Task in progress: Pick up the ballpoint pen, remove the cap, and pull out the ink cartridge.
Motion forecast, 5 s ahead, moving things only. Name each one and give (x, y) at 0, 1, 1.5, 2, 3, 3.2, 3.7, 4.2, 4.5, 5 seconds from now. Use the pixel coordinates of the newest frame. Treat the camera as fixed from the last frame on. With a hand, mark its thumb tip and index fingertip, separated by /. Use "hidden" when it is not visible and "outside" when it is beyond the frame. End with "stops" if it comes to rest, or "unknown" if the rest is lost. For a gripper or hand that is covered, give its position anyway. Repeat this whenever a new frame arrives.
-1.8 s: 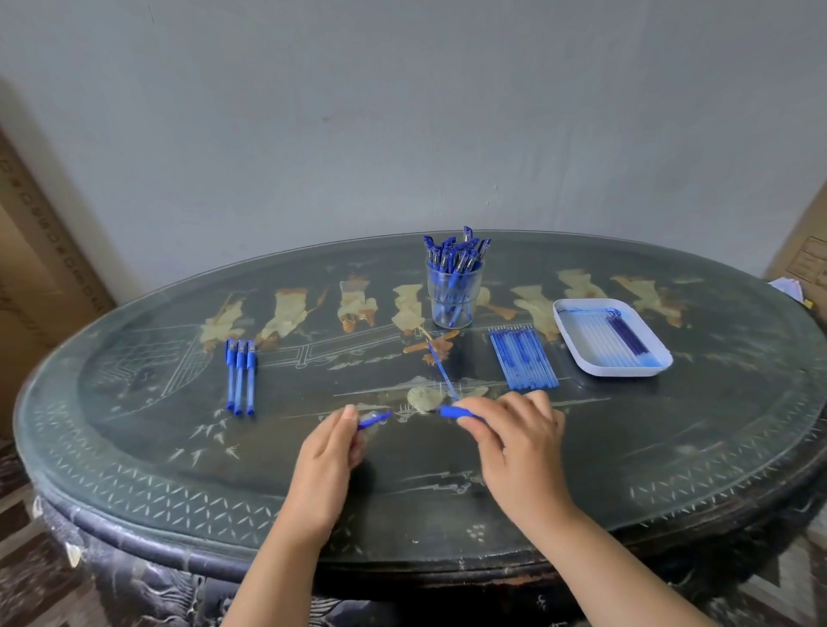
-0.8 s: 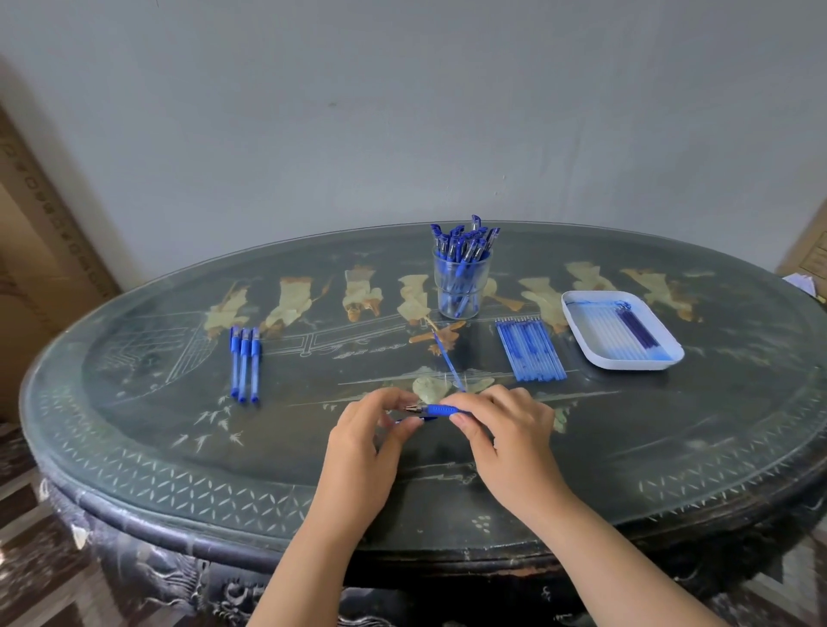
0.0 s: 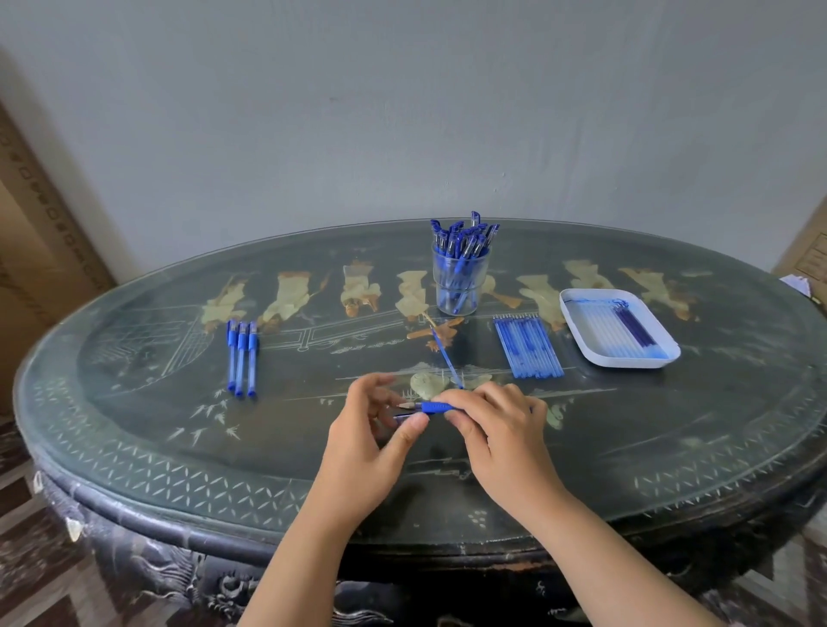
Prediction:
small metal pen tip: (408, 406) (405, 409) (392, 405) (382, 403) (363, 492) (360, 496) (359, 426) (361, 426) (368, 427) (374, 426)
light blue ink cartridge: (446, 356) (446, 356) (446, 356) (446, 356) (446, 356) (446, 356) (317, 390) (306, 391) stops
left hand: (420, 415)/(405, 389) (400, 411)/(401, 419) (377, 393)/(386, 423) (375, 400)/(378, 405) (391, 443)/(372, 419) (366, 526)/(370, 483) (358, 439)/(357, 432) (359, 438)/(365, 429) (363, 436)/(372, 433) (370, 440)/(381, 417)

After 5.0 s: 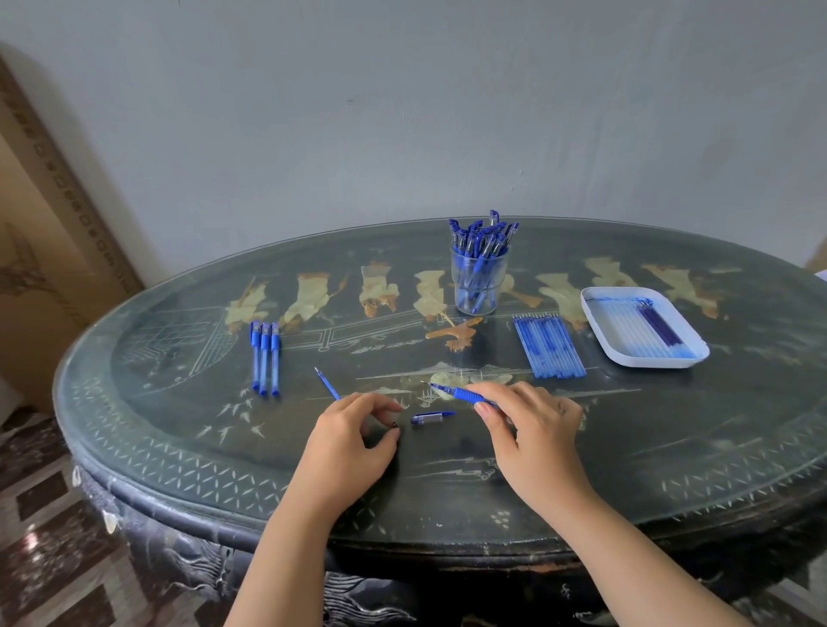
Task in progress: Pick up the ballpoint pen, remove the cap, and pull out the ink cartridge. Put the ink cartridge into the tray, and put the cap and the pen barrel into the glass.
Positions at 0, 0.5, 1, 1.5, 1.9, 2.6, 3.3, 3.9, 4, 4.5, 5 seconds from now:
ballpoint pen with blue grip: (473, 397) (473, 395) (462, 401) (454, 405) (455, 402) (457, 422) (385, 374) (319, 354) (321, 355) stops
light blue ink cartridge: hidden hidden hidden hidden hidden (480, 360) (523, 267) (521, 347) (521, 348) (524, 353) (519, 348)
left hand: (391, 439)/(402, 417) (363, 408)/(369, 404) (415, 404)/(407, 395) (428, 391)/(427, 394) (453, 414)/(449, 414) (462, 449)/(453, 429) (390, 391)/(386, 378) (326, 368)/(319, 356) (327, 368)/(321, 357) (331, 368)/(324, 357) (334, 371)/(330, 356)
right hand: (486, 403)/(473, 391) (489, 404)/(473, 390) (481, 408)/(464, 394) (468, 414)/(457, 400) (452, 413)/(447, 399) (481, 364)/(473, 363) (532, 241)/(530, 228) (509, 321)/(517, 315) (510, 324)/(517, 322) (514, 326)/(518, 321) (590, 309)/(581, 318)

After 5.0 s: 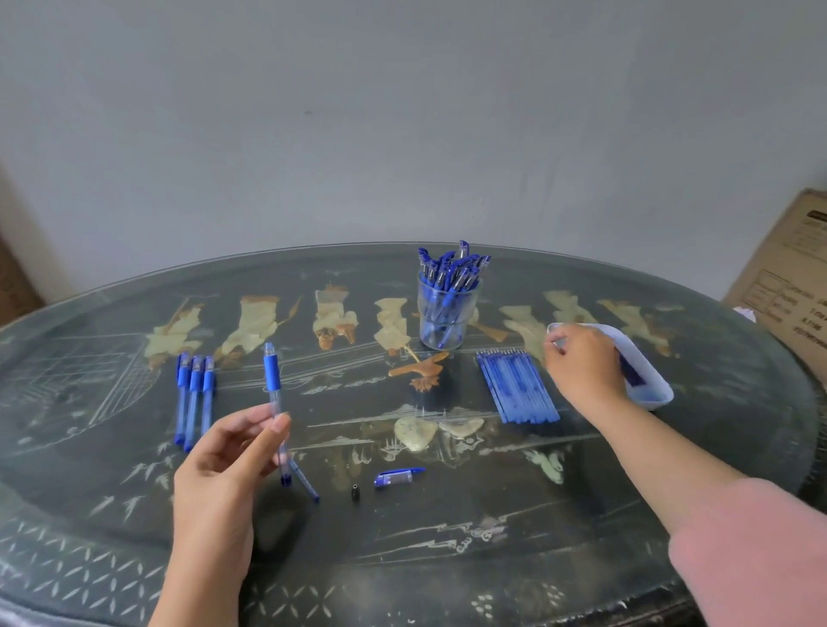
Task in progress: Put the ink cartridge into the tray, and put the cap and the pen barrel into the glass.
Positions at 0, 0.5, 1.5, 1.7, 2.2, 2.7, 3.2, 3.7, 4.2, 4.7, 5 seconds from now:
ballpoint pen with blue grip: (277, 407) (284, 409) (282, 415) (271, 430) (269, 452) (282, 450) (284, 451) (278, 450) (273, 448) (270, 446) (278, 446)
small metal pen tip: (355, 493) (355, 493) (355, 493) (355, 493) (355, 493) (355, 493) (355, 493) (355, 493) (347, 455) (337, 414) (283, 367)
dark blue ink cartridge: hidden (617, 358) (594, 296) (481, 313) (302, 320) (283, 311) (299, 313) (281, 352) (275, 391) (271, 383) (287, 387)
left hand: (287, 431)/(281, 409) (292, 429)/(282, 412) (304, 443)/(287, 418) (277, 461)/(276, 438) (272, 476)/(275, 459) (279, 476)/(282, 460) (281, 474)/(285, 458) (275, 471)/(282, 452) (268, 470)/(276, 451) (265, 469)/(273, 451) (275, 472)/(279, 457)
right hand: (561, 347)/(552, 356) (646, 374)/(645, 377) (581, 328)/(576, 321) (472, 330)/(464, 320) (292, 344)/(278, 338) (278, 345)/(266, 341) (291, 344)/(283, 340) (277, 386)/(269, 388) (342, 488)/(342, 467) (333, 426)/(332, 429) (281, 375)/(271, 377)

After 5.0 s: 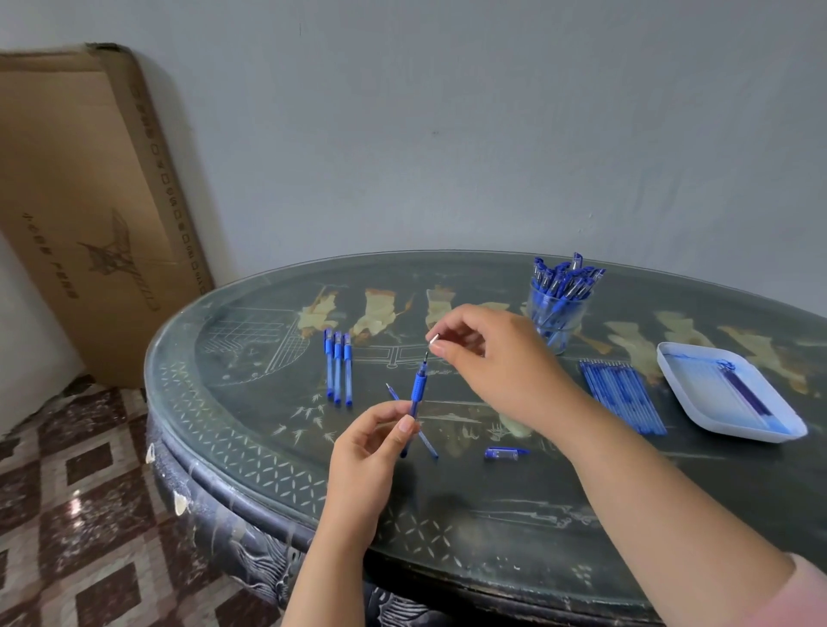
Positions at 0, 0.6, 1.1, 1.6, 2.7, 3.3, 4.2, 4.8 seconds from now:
clear and blue pen cap: (505, 454) (505, 454) (505, 454) (505, 454) (505, 454) (500, 451) (442, 353) (424, 361)
small metal pen tip: (434, 340) (430, 359) (429, 359) (431, 364) (434, 370) (419, 356) hidden hidden
right hand: (432, 346)/(425, 346) (413, 366)/(432, 361) (421, 370)/(418, 342) (419, 371)/(433, 369) (420, 372)/(433, 385) (496, 461)/(483, 449) (422, 362)/(438, 349) (407, 370)/(420, 363)

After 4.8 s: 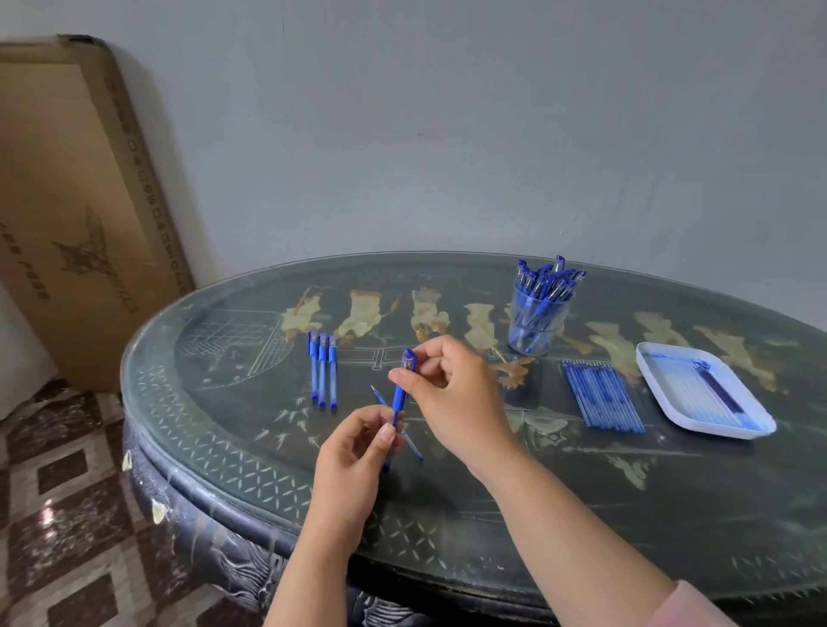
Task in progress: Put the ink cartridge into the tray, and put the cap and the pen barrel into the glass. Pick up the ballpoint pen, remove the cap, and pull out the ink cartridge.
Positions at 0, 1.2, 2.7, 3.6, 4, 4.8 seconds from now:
ballpoint pen with blue grip: (397, 411) (579, 229) hidden hidden hidden hidden
clear and blue pen cap: (408, 363) (609, 193) hidden hidden hidden hidden
ballpoint pen with blue grip: (332, 374) (332, 374) (332, 374) (331, 366) (353, 355) (522, 464)
clear and blue pen cap: (332, 343) (332, 343) (332, 343) (324, 341) (332, 330) (479, 461)
left hand: (389, 430)/(400, 422) (323, 379)/(332, 378) (297, 389)/(312, 381) (275, 389)/(290, 383) (285, 387)/(298, 381) (485, 475)/(495, 462)
right hand: (392, 373)/(404, 365) (599, 207)/(616, 186) (517, 336)/(514, 319) (336, 380)/(349, 391) (368, 380)/(372, 392) (527, 471)/(512, 456)

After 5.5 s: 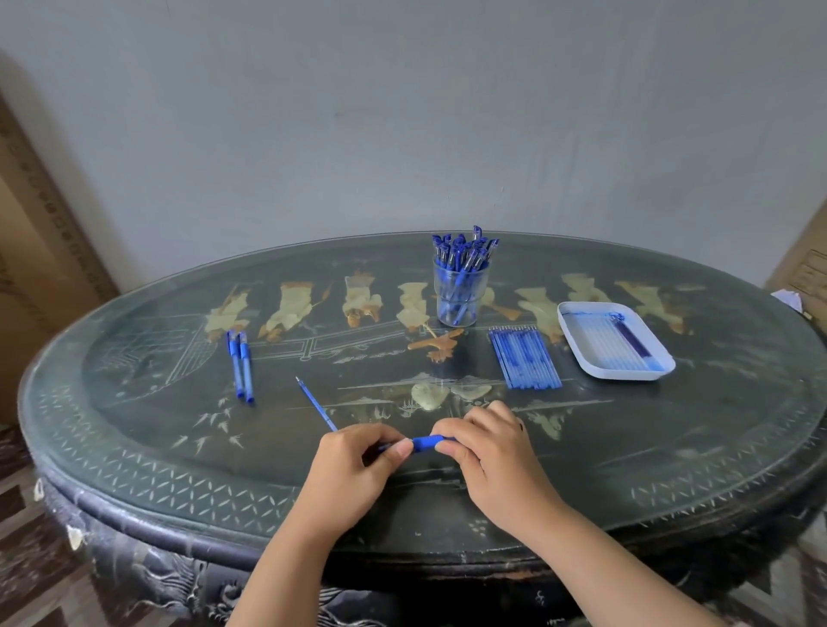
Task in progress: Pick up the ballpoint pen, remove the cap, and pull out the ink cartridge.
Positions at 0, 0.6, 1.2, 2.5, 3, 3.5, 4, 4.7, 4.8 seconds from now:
ballpoint pen with blue grip: (435, 442) (443, 432) (462, 410) (446, 432) (443, 432) (439, 435) (435, 436) (315, 390) (316, 394)
clear and blue pen cap: (392, 446) (400, 440) (416, 436) hidden (389, 444) stops
small metal pen tip: hidden hidden (429, 406) (461, 380) (462, 374) (467, 377) (463, 376) (436, 417) (437, 420)
left hand: (407, 444)/(411, 455) (393, 426)/(391, 464) (418, 453)/(424, 441) (455, 461)/(449, 448) (448, 456)/(445, 443) (442, 460)/(442, 443) (438, 462)/(440, 445) (327, 412)/(325, 401) (328, 414)/(323, 403)
right hand: (444, 439)/(435, 439) (458, 429)/(450, 427) (468, 415)/(458, 401) (454, 375)/(455, 377) (464, 378)/(452, 364) (452, 382)/(453, 380) (456, 380)/(446, 359) (430, 427)/(427, 422) (433, 432)/(427, 422)

